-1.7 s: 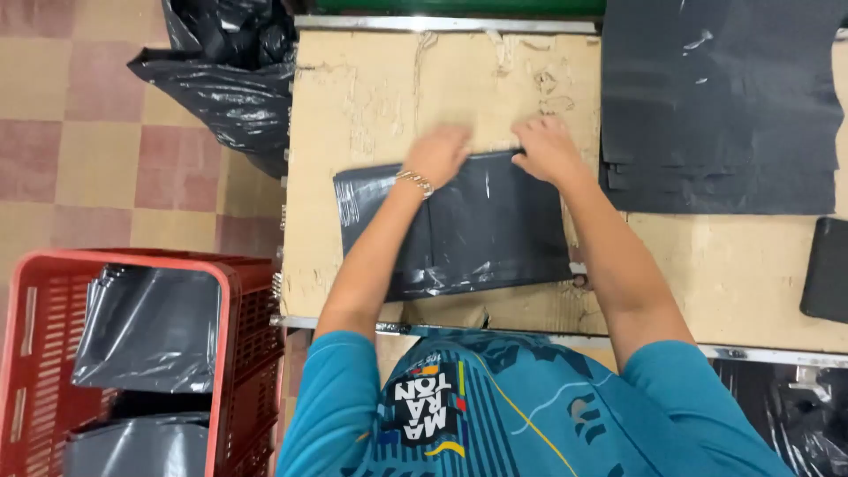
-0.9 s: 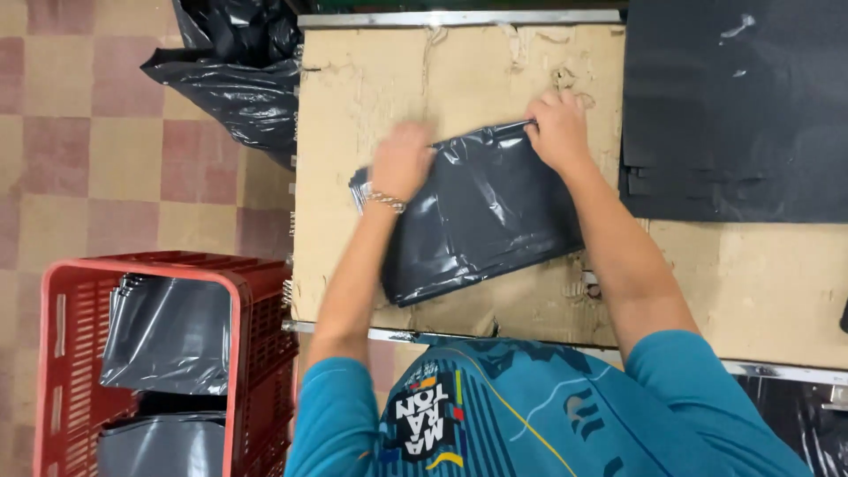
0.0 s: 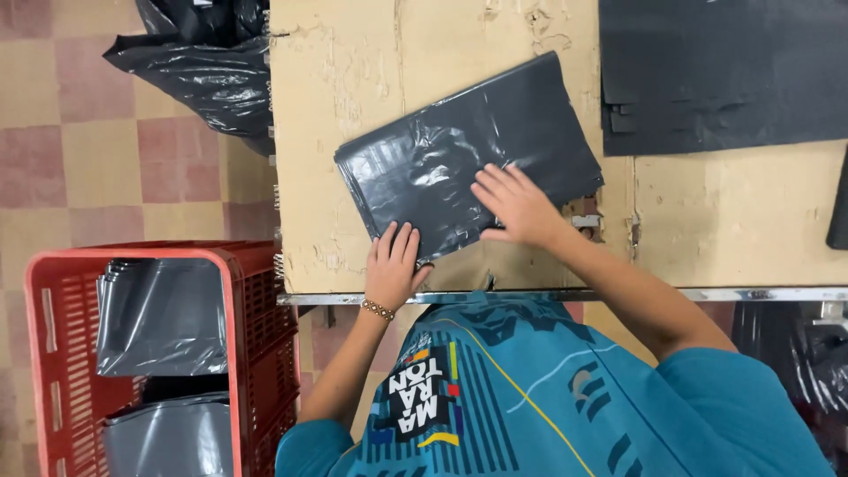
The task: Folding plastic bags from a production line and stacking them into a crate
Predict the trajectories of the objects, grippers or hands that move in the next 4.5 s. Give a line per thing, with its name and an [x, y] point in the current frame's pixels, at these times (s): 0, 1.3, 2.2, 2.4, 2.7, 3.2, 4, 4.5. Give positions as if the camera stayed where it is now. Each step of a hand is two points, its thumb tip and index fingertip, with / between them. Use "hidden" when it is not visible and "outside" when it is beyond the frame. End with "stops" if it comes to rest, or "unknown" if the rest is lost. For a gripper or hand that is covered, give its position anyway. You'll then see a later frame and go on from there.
black plastic bag bundle: [469, 159] [507, 180] [412, 165] stops
black plastic bag bundle: [722, 73] [722, 73] outside outside outside outside [832, 150] [703, 14]
left hand: [431, 268]/[417, 232] [459, 160]/[433, 155] [783, 68]/[782, 7] [795, 74]/[791, 17] [787, 119]/[803, 69] [660, 96]/[668, 71] [709, 337]/[724, 339] [524, 94]/[545, 126]
right hand: [477, 239]/[471, 186] [538, 223]/[531, 225] outside outside outside outside outside outside

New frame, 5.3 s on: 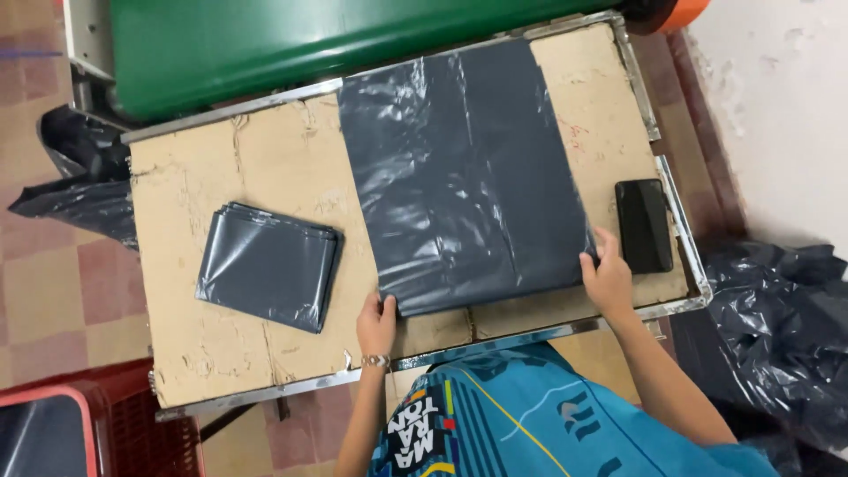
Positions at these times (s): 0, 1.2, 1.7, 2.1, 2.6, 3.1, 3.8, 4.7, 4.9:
black plastic bag bundle: [464, 179] [470, 189] [473, 250] [472, 252] [478, 261] [496, 276] [549, 269] [429, 277] [271, 295]
left hand: [390, 299]/[386, 303] [397, 171]/[422, 168] [343, 234]/[379, 224] [386, 296]/[388, 261] [393, 332]/[400, 335] [452, 367]/[447, 368] [493, 245]/[481, 249] [369, 307]/[356, 294] [223, 288]/[209, 291]
right hand: [582, 255]/[597, 229] [526, 111]/[537, 100] [573, 254]/[557, 231] [563, 267]/[553, 238] [578, 283]/[577, 293] [491, 342]/[469, 311] [565, 322]/[565, 311] [472, 278]/[473, 257] [349, 295]/[350, 282]

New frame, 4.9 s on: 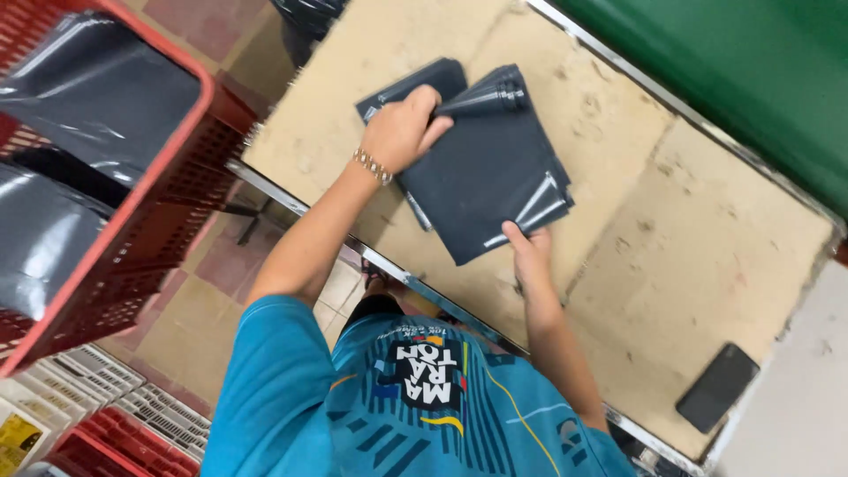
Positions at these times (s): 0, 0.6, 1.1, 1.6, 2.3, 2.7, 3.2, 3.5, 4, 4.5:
black plastic bag bundle: [484, 166] [441, 143] [438, 156] outside outside outside outside outside stops
left hand: [447, 120]/[430, 109] [431, 105]/[421, 66] [423, 124]/[426, 86] outside outside outside outside outside [462, 96]/[457, 94] [543, 5]/[541, 18]
right hand: [505, 221]/[509, 211] [455, 177]/[475, 174] [465, 183]/[500, 133] [123, 226]/[122, 191] [33, 258]/[43, 238] outside/[8, 317] [28, 302]/[31, 306] [53, 222]/[44, 220] [572, 192]/[569, 186] [709, 167]/[700, 156]

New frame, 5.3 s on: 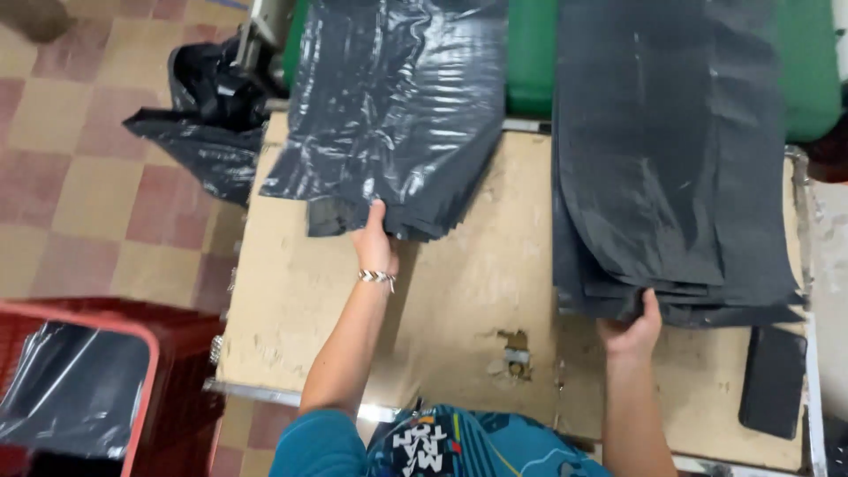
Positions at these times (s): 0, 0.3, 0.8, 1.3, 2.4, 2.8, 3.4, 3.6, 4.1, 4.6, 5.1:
black plastic bag bundle: [391, 113] [372, 226] [333, 314] [348, 305] [300, 375] outside [380, 171] [383, 167] [366, 188] [362, 252] [369, 233]
black plastic bag bundle: [669, 159] [659, 193] stops
left hand: [381, 200]/[373, 200] [383, 333]/[370, 317] [279, 354]/[260, 356] [290, 317]/[282, 322] [219, 400]/[225, 391] outside [261, 233]/[297, 239] [301, 249]/[302, 243] [297, 259]/[294, 258] [291, 296]/[284, 295] [432, 325]/[439, 298]
right hand: [652, 284]/[633, 281] [534, 301]/[516, 339] [484, 338]/[491, 322] [473, 340]/[478, 340] [457, 378]/[459, 357] outside [483, 95]/[474, 115] [491, 116]/[497, 117] [478, 283]/[497, 266] [477, 335]/[489, 314] [433, 259]/[428, 246]

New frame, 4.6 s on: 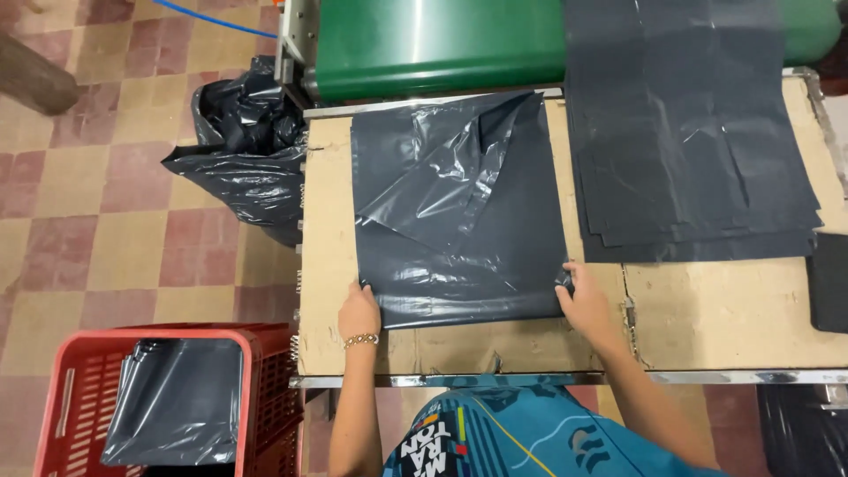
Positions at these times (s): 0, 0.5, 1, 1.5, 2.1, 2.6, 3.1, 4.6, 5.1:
black plastic bag bundle: [457, 212] [456, 205] [460, 209] [465, 214] [466, 235] [461, 270] [458, 279] [474, 290] [474, 290]
black plastic bag bundle: [686, 130] [686, 130] [686, 130] [686, 130] [686, 130] [686, 130] [686, 130] [686, 130] [618, 145]
left hand: [368, 287]/[359, 289] [509, 289]/[512, 262] [454, 186]/[430, 155] [456, 185]/[440, 166] [375, 190]/[416, 200] [365, 230]/[355, 222] [435, 267]/[413, 233] [563, 252]/[565, 247] [661, 213]/[661, 215]
right hand: [558, 287]/[564, 266] [502, 224]/[494, 214] [510, 190]/[524, 172] [515, 130]/[548, 126] [517, 183]/[522, 174] [546, 304]/[541, 286] [473, 266]/[482, 226] [721, 272]/[719, 261] [847, 180]/[847, 175]

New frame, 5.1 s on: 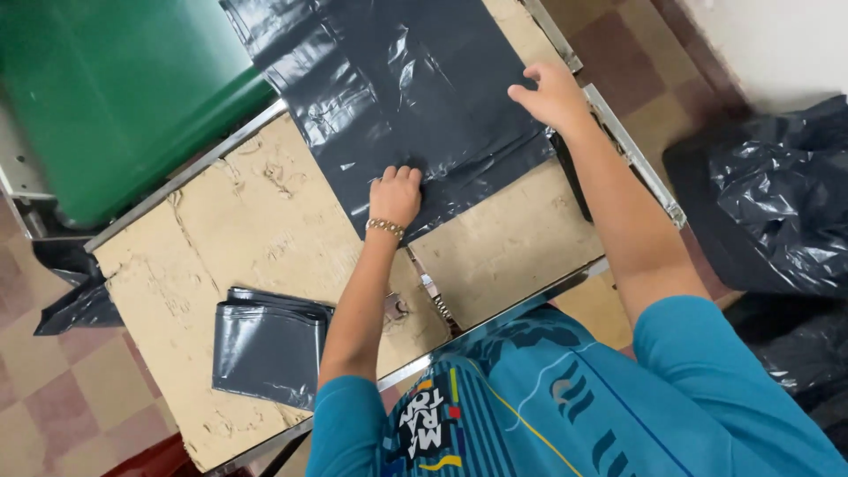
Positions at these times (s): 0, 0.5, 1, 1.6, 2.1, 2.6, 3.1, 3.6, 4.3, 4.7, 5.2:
black plastic bag bundle: [398, 99] [388, 94] [379, 112] [422, 232] [405, 151] [392, 141] [404, 140] [400, 135] [432, 184] [427, 188] [425, 194]
left hand: [408, 185]/[411, 186] [416, 211]/[412, 203] [424, 222]/[400, 199] outside/[362, 476] [228, 196]/[282, 177] [306, 186]/[292, 181] [417, 156]/[392, 136] [396, 135]/[394, 123] [337, 256]/[328, 244] [372, 279]/[366, 264] [395, 288]/[387, 292]
right hand: [512, 87]/[526, 72] [489, 104]/[515, 98] [466, 58]/[476, 4] [696, 311]/[656, 283] [445, 57]/[453, 43] [428, 22]/[446, 29] [412, 14]/outside [396, 22]/outside [541, 162]/[521, 147] [532, 174]/[516, 156] [502, 214]/[495, 206]

